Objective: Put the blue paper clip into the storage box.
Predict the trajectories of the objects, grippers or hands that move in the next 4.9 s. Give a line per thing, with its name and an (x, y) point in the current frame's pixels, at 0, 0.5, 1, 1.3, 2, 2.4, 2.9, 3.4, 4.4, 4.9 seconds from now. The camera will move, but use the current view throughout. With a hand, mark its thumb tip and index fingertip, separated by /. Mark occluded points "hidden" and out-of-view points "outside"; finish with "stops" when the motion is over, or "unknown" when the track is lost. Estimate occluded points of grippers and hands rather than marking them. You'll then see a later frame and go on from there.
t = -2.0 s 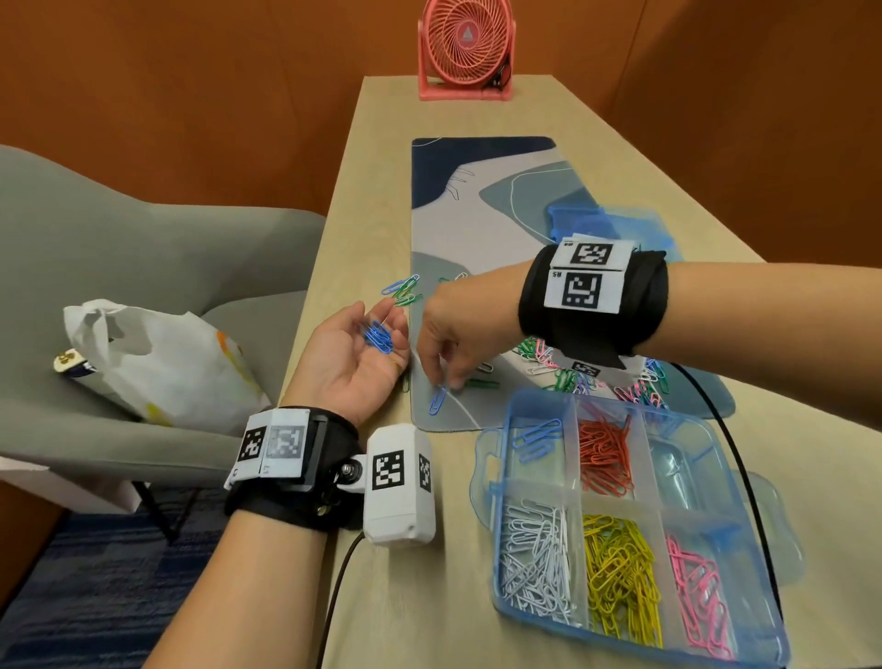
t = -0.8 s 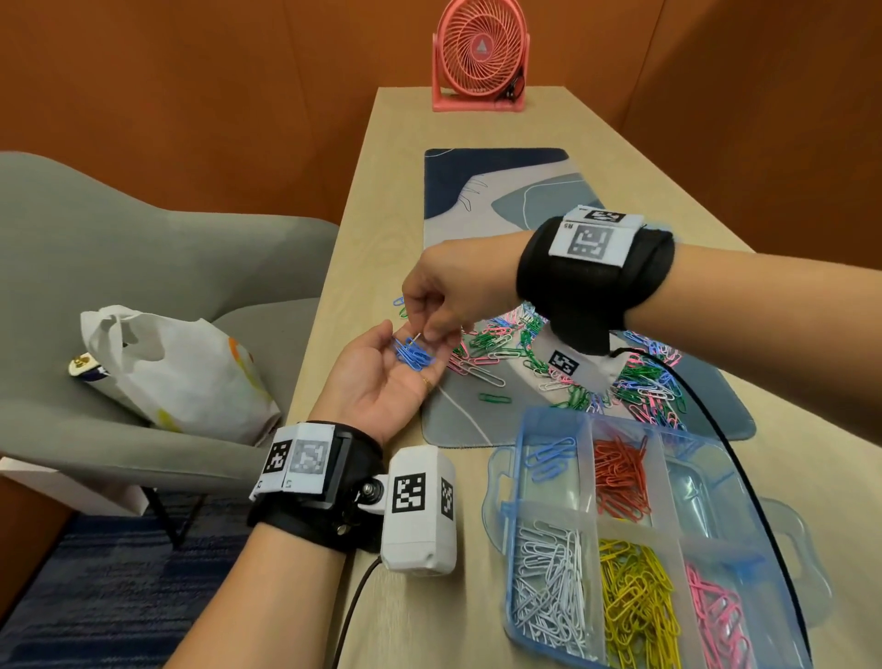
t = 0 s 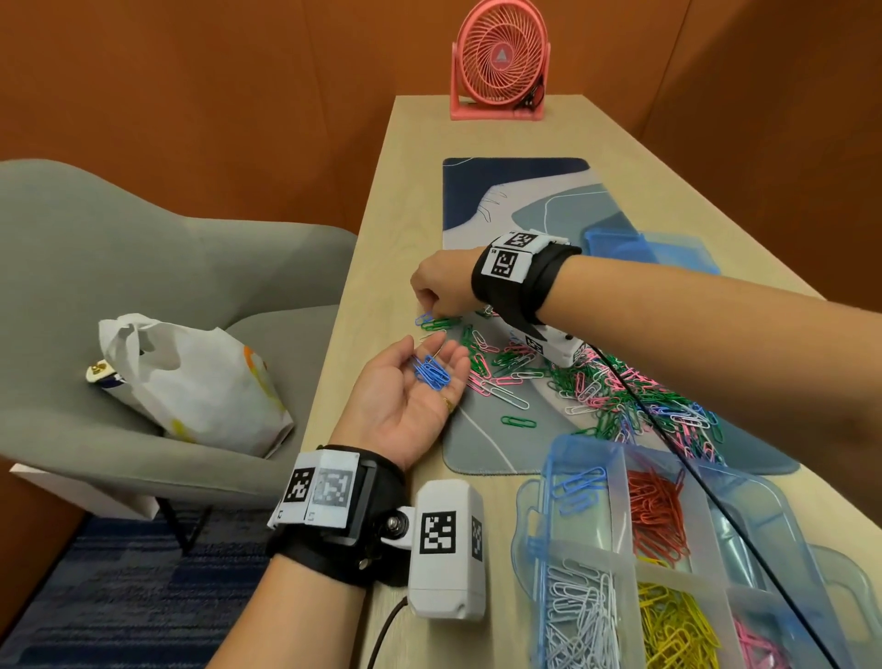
bunch of blue paper clips: (431, 372) (440, 374) (468, 388) (467, 388) (465, 387) (468, 384) (474, 392) stops
left hand: (417, 337)/(454, 338) (427, 336)/(467, 336) (475, 362)/(499, 354) (471, 371)/(495, 350) (468, 364)/(494, 349) (465, 351)/(503, 351) (470, 359)/(508, 358) (482, 368)/(512, 356) stops
right hand: (434, 300)/(431, 304) (445, 328)/(447, 317) (533, 316)/(535, 328) (519, 338)/(533, 336) (527, 345)/(536, 339) (517, 334)/(502, 331) (563, 337)/(551, 336) (579, 350)/(543, 350) (560, 359)/(567, 346) (551, 353)/(540, 349)

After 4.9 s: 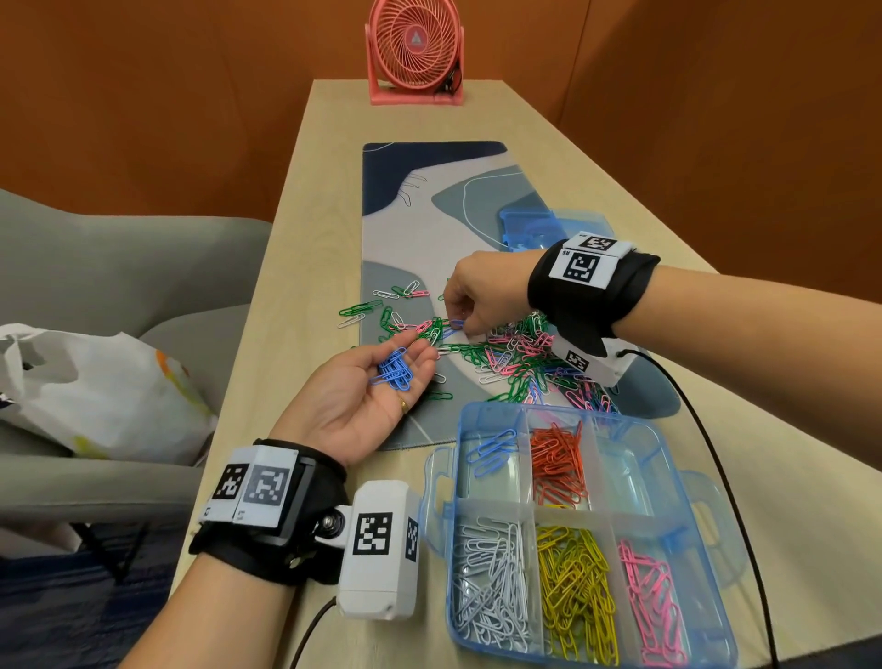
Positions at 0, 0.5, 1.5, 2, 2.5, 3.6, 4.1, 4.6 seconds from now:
blue paper clip: hidden hidden hidden hidden hidden (534, 391) (523, 392) (505, 357)
right hand: (467, 327)/(457, 324) (459, 339)/(458, 329) (449, 323)/(437, 325) (503, 333)/(486, 342) (488, 351)/(491, 349) (541, 393)/(521, 386) (527, 393)/(507, 392) (505, 357)/(514, 354)

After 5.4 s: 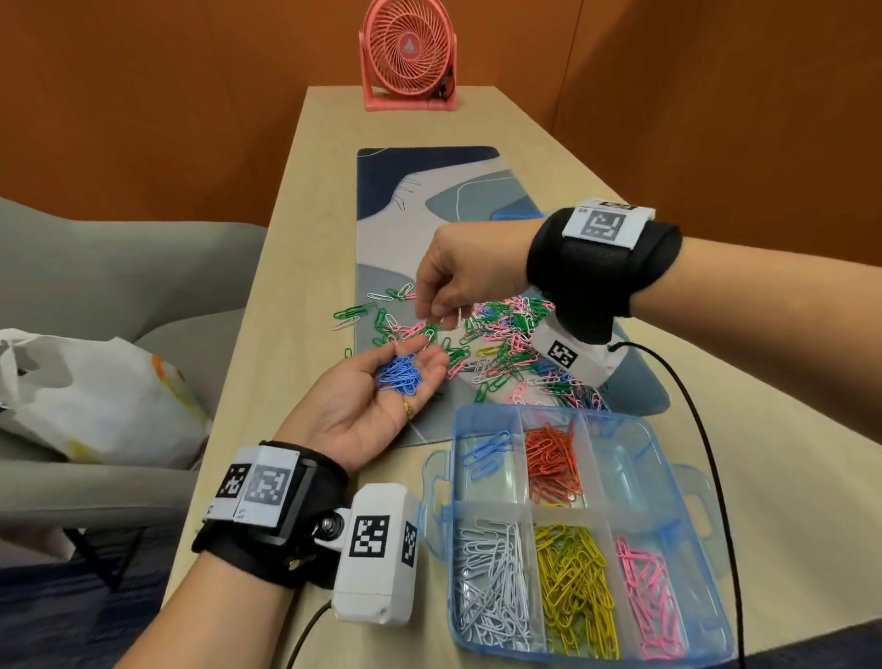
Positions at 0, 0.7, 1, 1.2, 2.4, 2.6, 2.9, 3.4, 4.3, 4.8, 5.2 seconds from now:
blue paper clip: hidden hidden hidden hidden (442, 293) (421, 309) (385, 354) hidden hidden hidden hidden
left hand: (397, 344)/(431, 342) (389, 336)/(428, 338) (389, 335)/(426, 337) (389, 335)/(425, 337) (385, 337)/(421, 338) (387, 336)/(425, 338) (383, 330)/(422, 325) (396, 342)/(424, 338) stops
right hand: (437, 305)/(422, 314) (488, 304)/(493, 303) (494, 267)/(480, 263) (480, 259)/(473, 275) (453, 294)/(439, 291) (429, 302)/(411, 303) (398, 337)/(372, 342) (491, 298)/(476, 306) (493, 308)/(493, 300) (466, 297)/(475, 290) (471, 283)/(474, 284)

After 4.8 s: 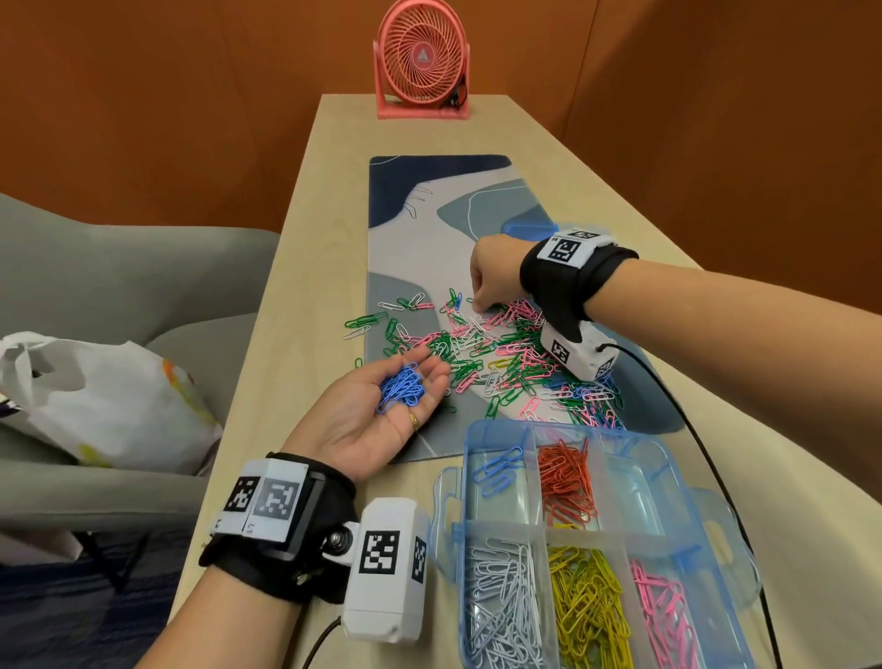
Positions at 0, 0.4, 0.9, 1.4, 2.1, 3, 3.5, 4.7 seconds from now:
bunch of blue paper clips: (402, 386) (401, 387) (401, 387) (397, 384) (398, 385) (408, 390) (411, 390) (420, 394)
blue paper clip: (473, 301) (474, 301) (447, 310) hidden hidden hidden hidden hidden
left hand: (405, 357)/(433, 352) (404, 356)/(434, 353) (396, 350)/(435, 351) (393, 350)/(434, 350) (394, 350)/(432, 350) (411, 354)/(449, 355) (414, 355)/(452, 358) (420, 356)/(458, 361)
right hand: (477, 308)/(486, 301) (482, 293)/(485, 295) (453, 305)/(437, 294) (438, 305)/(427, 313) (466, 295)/(451, 297) (569, 364)/(557, 376) (547, 379)/(551, 368) (445, 354)/(430, 363)

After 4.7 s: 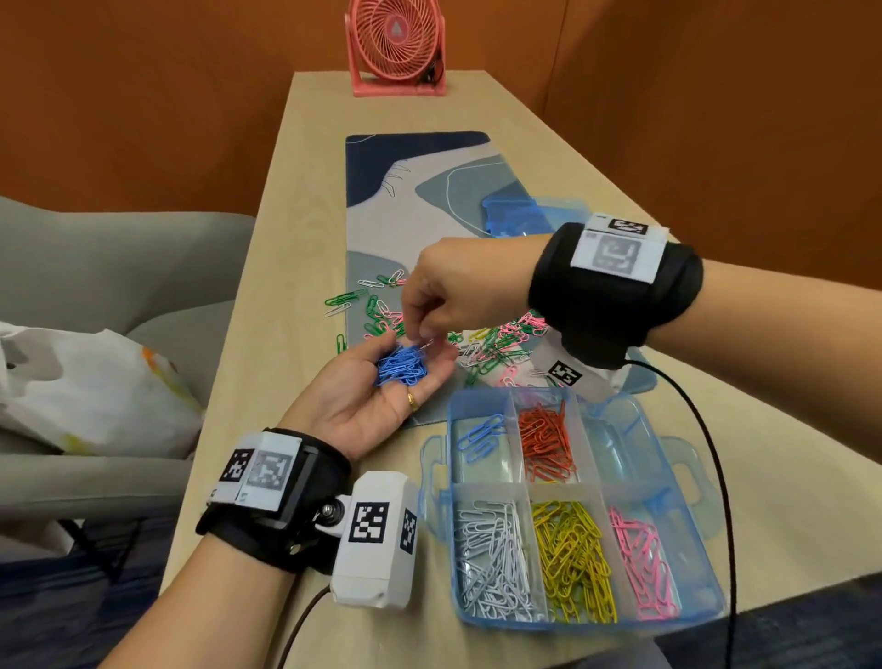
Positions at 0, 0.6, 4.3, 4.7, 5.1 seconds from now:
bunch of blue paper clips: (401, 366) (406, 366) (360, 365) (432, 358) (417, 354)
left hand: (400, 329)/(438, 332) (411, 332)/(443, 330) (381, 337)/(387, 311) (440, 317)/(465, 311) (422, 322)/(455, 315)
right hand: (424, 325)/(410, 334) (587, 337)/(573, 326) (390, 343)/(380, 354) (437, 324)/(422, 335) (556, 322)/(538, 325)

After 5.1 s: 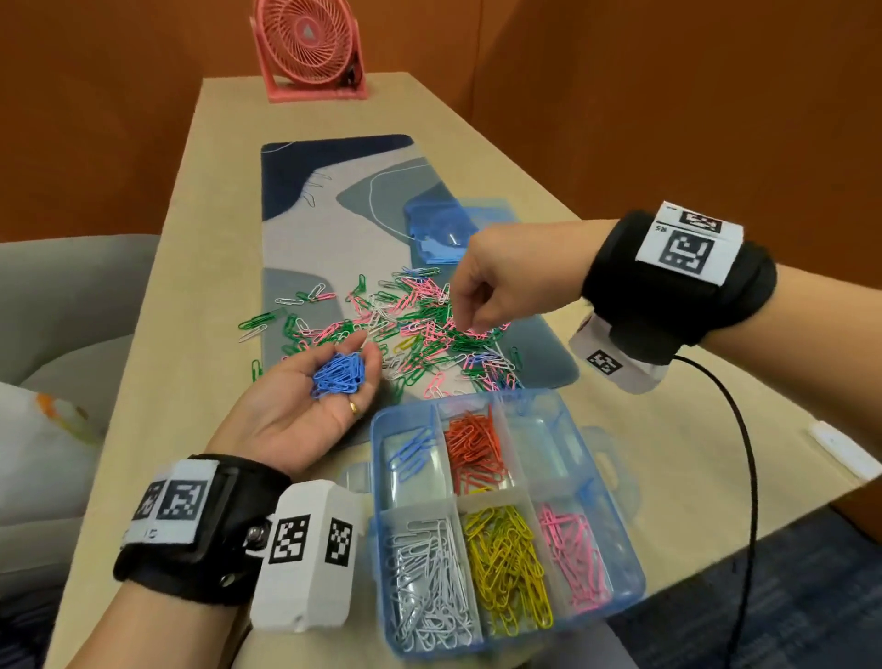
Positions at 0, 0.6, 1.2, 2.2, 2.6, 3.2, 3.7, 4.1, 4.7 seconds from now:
right hand: (475, 327)/(458, 331) (527, 377)/(527, 384) (498, 372)/(486, 369) (373, 336)/(355, 340) (479, 284)/(472, 289) (501, 284)/(486, 284) (500, 303)/(482, 299) (451, 303)/(436, 288) (426, 290)/(412, 297)

